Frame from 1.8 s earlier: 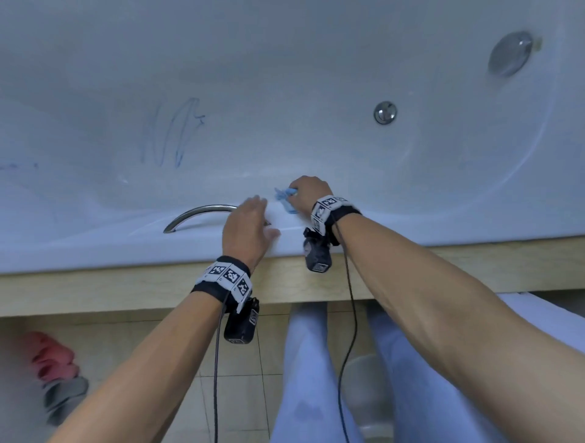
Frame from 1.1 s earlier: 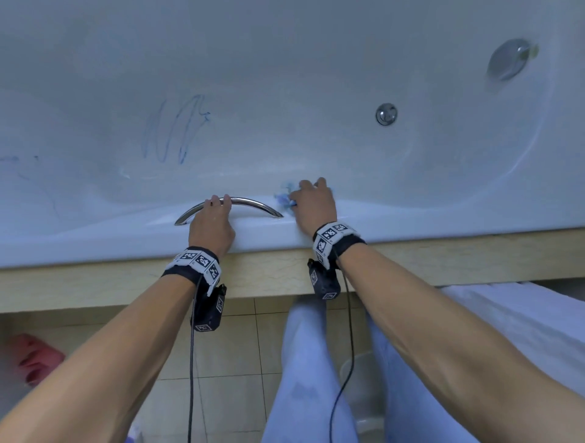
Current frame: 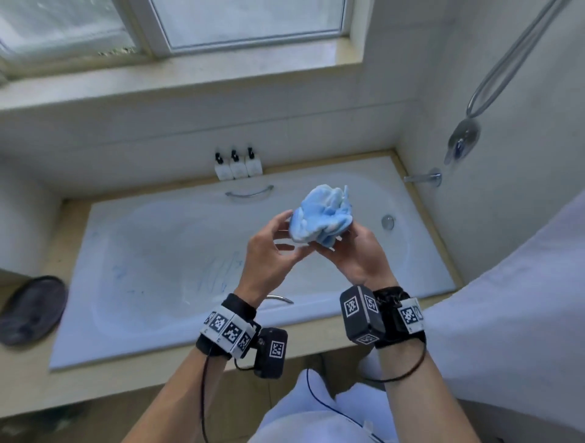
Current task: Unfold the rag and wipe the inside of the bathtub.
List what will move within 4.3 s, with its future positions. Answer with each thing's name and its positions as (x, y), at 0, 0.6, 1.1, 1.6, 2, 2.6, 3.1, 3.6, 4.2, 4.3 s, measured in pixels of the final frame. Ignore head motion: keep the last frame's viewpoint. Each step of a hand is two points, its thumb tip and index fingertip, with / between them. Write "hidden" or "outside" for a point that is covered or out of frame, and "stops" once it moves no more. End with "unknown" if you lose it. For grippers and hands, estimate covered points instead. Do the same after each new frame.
blue and white rag: (321, 216) (225, 308) (39, 281) (0, 283) (46, 283) (84, 290) (101, 205) (82, 232) (81, 227) (73, 240)
left hand: (316, 248)/(295, 211) (215, 328)/(190, 295) (27, 270)/(25, 258) outside outside (71, 309)/(73, 290) (81, 304)/(84, 283) stops
right hand: (338, 216)/(324, 209) (228, 315)/(250, 263) (42, 272)/(50, 256) outside/(13, 257) (38, 276)/(58, 267) (80, 291)/(86, 281) (101, 212)/(102, 201) (87, 235)/(82, 227) (81, 230)/(81, 224) (76, 242)/(73, 237)

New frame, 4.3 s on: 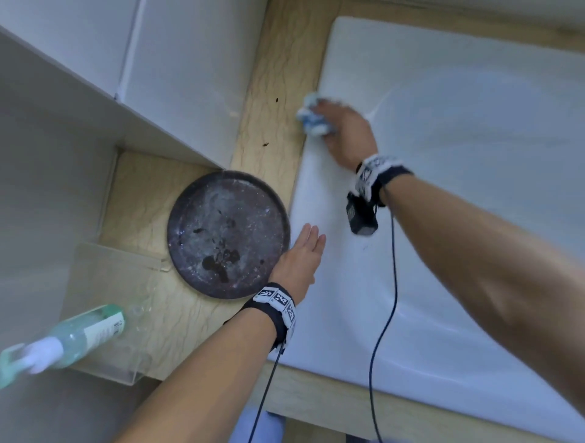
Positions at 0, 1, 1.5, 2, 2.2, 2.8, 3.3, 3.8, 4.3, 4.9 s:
blue and white rag: (314, 117) (349, 163) (383, 227) (386, 195) (376, 203) (378, 234) (411, 180) (381, 165) (358, 158) (374, 275)
left hand: (310, 272)/(322, 230) (311, 271)/(321, 230) (311, 273)/(319, 231) (311, 272)/(317, 230) (310, 272)/(317, 230) (328, 274)/(329, 212) (335, 263)/(326, 189) stops
right hand: (322, 125)/(312, 106) (357, 180)/(349, 154) (381, 226)/(380, 228) (381, 198)/(389, 190) (372, 209)/(376, 201) (375, 235)/(389, 227) (406, 177)/(416, 177) (376, 172)/(386, 161) (369, 180)/(360, 147) (370, 274)/(369, 283)

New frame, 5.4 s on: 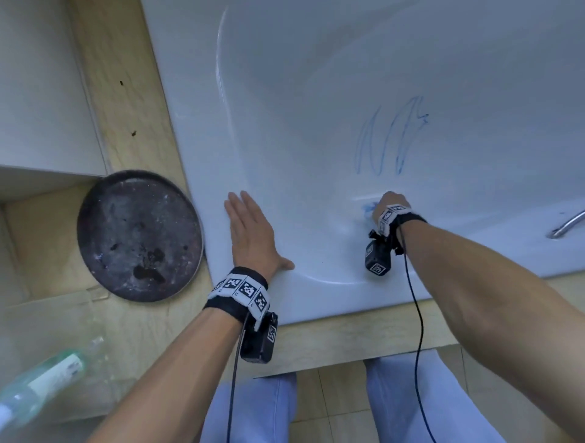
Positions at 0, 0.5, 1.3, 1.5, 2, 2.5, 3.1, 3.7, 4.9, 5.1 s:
blue and white rag: (369, 211) (310, 201) (288, 198) (313, 186) (322, 240) (398, 208) (483, 166) (437, 226) (453, 117) (448, 109)
left hand: (301, 264)/(242, 197) (289, 276)/(242, 197) (289, 275)/(240, 196) (286, 275)/(242, 196) (287, 278)/(242, 196) (378, 254)/(358, 213) (499, 275)/(448, 224) (437, 286)/(386, 234) (398, 228)/(402, 215) (397, 221)/(399, 221)
right hand: (370, 218)/(377, 220) (311, 207)/(321, 195) (285, 210)/(288, 197) (302, 185)/(315, 178) (327, 249)/(322, 231) (401, 212)/(409, 192) (483, 172)/(473, 150) (447, 231)/(434, 226) (458, 121)/(457, 113) (455, 115)/(451, 108)

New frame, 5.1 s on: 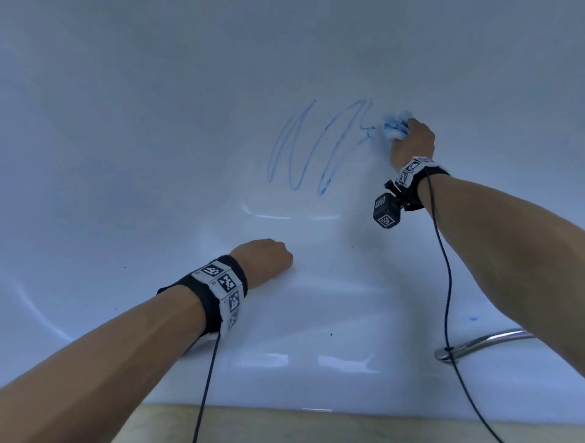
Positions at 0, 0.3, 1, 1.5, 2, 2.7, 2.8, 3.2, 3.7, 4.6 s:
blue and white rag: (396, 127) (396, 106) (323, 155) (326, 184) (320, 157) (314, 116) (298, 159) (312, 108) (274, 141) (274, 101)
left hand: (269, 265)/(277, 264) (274, 265)/(284, 260) (274, 273)/(285, 256) (276, 271)/(285, 257) (276, 271)/(285, 259) (276, 271)/(282, 260) (276, 271)/(283, 259) (276, 271)/(285, 258) (275, 272)/(283, 258) (277, 271)/(285, 255)
right hand: (400, 137)/(401, 127) (392, 119)/(400, 111) (342, 155)/(326, 144) (336, 183)/(331, 174) (332, 159)/(328, 153) (312, 142)/(314, 130) (291, 174)/(292, 164) (316, 118)/(317, 112) (284, 147)/(281, 141) (282, 109)/(285, 103)

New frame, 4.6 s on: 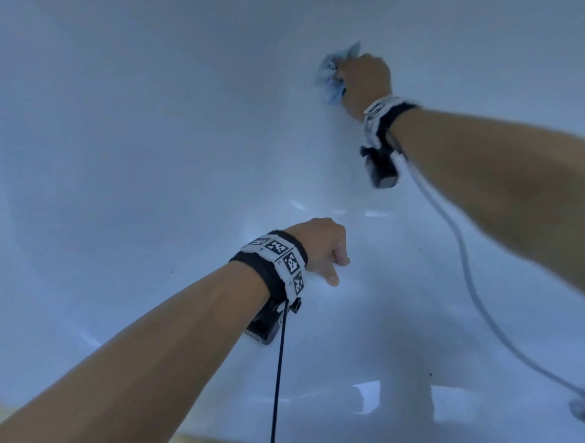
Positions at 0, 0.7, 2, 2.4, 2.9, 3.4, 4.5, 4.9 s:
blue and white rag: (334, 73) (317, 182) (397, 203) (410, 129) (494, 77) (426, 138) (387, 216) (478, 117)
left hand: (340, 280)/(346, 259) (340, 281)/(346, 259) (337, 285)/(348, 261) (335, 283)/(346, 262) (381, 298)/(411, 269) (382, 299)/(411, 269) (381, 296)/(409, 268) (380, 299)/(410, 273)
right hand: (345, 82)/(346, 75) (333, 181)/(320, 180) (411, 215)/(408, 215) (427, 141)/(419, 132) (498, 93)/(500, 89) (436, 156)/(428, 149) (403, 214)/(392, 219) (489, 130)/(482, 120)

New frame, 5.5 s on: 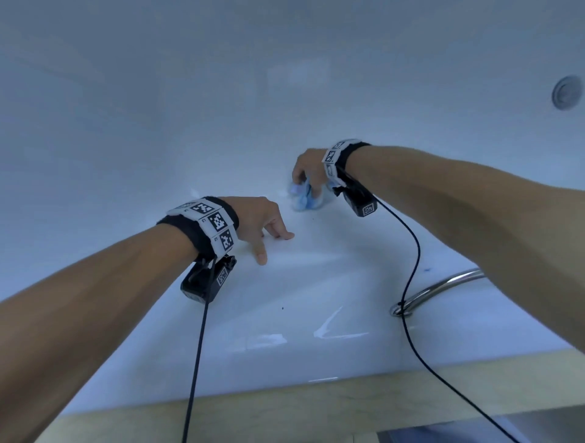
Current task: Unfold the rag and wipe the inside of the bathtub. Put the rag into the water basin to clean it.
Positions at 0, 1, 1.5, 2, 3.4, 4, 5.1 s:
blue and white rag: (305, 194) (247, 347) (483, 240) (382, 280) (422, 212) (237, 330) hidden
left hand: (264, 263)/(291, 237) (163, 272)/(177, 257) (318, 349)/(309, 284) (317, 350)/(306, 284) (372, 281)/(354, 257) (202, 287)/(214, 288) outside
right hand: (319, 192)/(309, 187) (268, 361)/(266, 337) (499, 258)/(491, 241) (405, 291)/(395, 275) (424, 227)/(427, 213) (258, 338)/(250, 325) unknown

